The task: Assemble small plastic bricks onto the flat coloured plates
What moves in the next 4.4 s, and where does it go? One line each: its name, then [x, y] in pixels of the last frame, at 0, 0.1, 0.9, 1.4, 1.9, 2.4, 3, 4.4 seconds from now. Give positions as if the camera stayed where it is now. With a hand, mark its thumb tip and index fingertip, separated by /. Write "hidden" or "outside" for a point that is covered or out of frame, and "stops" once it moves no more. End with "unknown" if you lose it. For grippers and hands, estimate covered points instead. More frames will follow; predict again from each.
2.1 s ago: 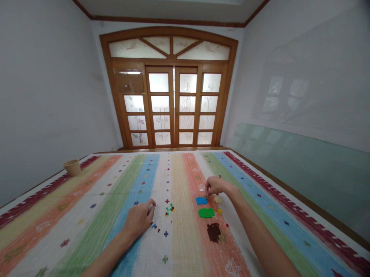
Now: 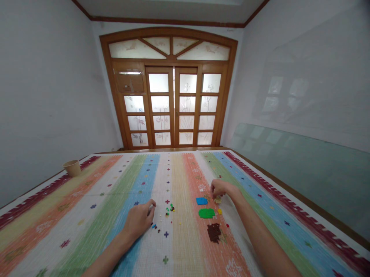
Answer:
small yellow brick: hidden hidden hidden hidden hidden hidden [172, 209] [178, 188]
right hand: [216, 199]/[214, 199] [215, 199]/[214, 199] [190, 197]/[188, 198] [180, 207]/[177, 207] [175, 208]/[175, 208] [175, 211]/[174, 210] [174, 208]/[172, 207] [180, 192]/[180, 192]

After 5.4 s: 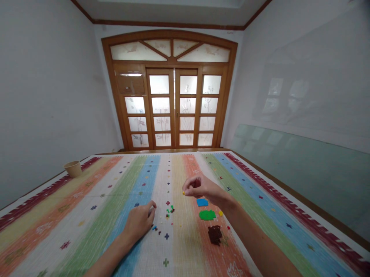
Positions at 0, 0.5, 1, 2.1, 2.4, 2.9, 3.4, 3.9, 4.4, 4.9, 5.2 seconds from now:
small yellow brick: [183, 193] [192, 211] [199, 209] hidden hidden hidden hidden hidden hidden hidden hidden
right hand: [183, 195]/[185, 195] [192, 214]/[192, 212] [200, 210]/[199, 210] [226, 209]/[227, 202] [225, 211]/[225, 205] [225, 212]/[226, 208] [221, 209]/[223, 205] [203, 205]/[201, 207] [194, 211]/[190, 209] [186, 225]/[182, 222] [186, 227]/[182, 223]

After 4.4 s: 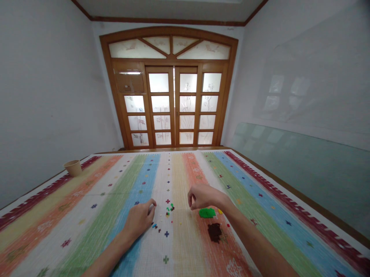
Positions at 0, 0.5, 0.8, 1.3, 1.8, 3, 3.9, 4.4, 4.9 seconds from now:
small yellow brick: [180, 223] hidden hidden hidden hidden [179, 199] [180, 193] [175, 200] [182, 207]
right hand: [194, 209]/[190, 207] [186, 223]/[182, 220] [186, 225]/[182, 221] [186, 224]/[182, 221] [184, 220]/[178, 220] [177, 201]/[178, 200] [179, 196]/[180, 195] [174, 203]/[175, 203] [180, 208]/[180, 208]

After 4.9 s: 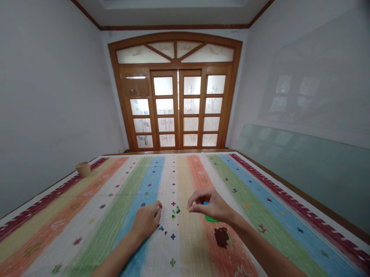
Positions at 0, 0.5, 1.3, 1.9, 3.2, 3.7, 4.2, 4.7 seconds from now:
small yellow brick: [188, 209] [205, 212] [228, 213] [230, 216] hidden hidden hidden hidden
left hand: [160, 210]/[161, 209] [159, 209]/[160, 209] [159, 209]/[160, 209] [159, 209]/[160, 209] [160, 209]/[161, 209] [160, 210]/[161, 210] [164, 217]/[166, 217] [165, 218]/[166, 218]
right hand: [186, 211]/[187, 211] [203, 211]/[204, 214] [229, 211]/[228, 215] [232, 215]/[231, 219] [234, 217]/[231, 221] [222, 214]/[221, 219] [190, 219]/[188, 221] [186, 231]/[183, 232]

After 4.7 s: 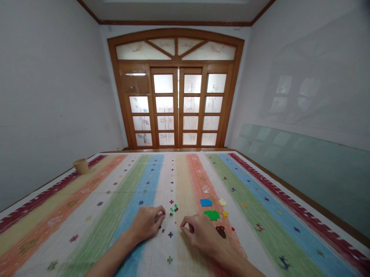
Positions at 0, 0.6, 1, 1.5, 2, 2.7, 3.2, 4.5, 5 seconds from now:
small cream brick: [169, 226] [174, 227] [177, 228] [178, 229] [179, 228] [187, 221] [190, 222] [208, 193] [222, 191]
left hand: [162, 216]/[164, 216] [169, 220]/[171, 221] [174, 228]/[175, 229] [175, 231]/[176, 231] [177, 232]/[176, 227] [168, 216]/[168, 215] [169, 218]/[169, 218] stops
right hand: [183, 229]/[180, 230] [182, 226]/[179, 228] [179, 228]/[177, 230] [179, 230]/[177, 231] [179, 230]/[178, 233] [188, 222]/[190, 224] [192, 223]/[193, 225] [208, 194]/[207, 196] [222, 191]/[221, 193]

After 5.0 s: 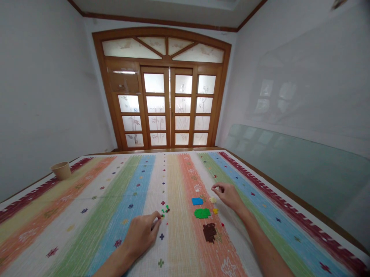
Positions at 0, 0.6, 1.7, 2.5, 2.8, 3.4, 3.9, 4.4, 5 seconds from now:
left hand: [159, 220]/[160, 222] [158, 220]/[160, 221] [156, 218]/[158, 220] [154, 223]/[156, 222] [154, 224]/[156, 222] [155, 220]/[157, 219] [158, 218]/[161, 217] [164, 227]/[166, 228] [167, 231]/[169, 233]
right hand: [213, 188]/[212, 191] [214, 195]/[211, 196] [213, 195]/[210, 197] [208, 193]/[206, 196] [207, 194]/[206, 196] [204, 194]/[203, 198] [195, 204]/[193, 206] [180, 225]/[176, 225] [172, 234]/[168, 229]

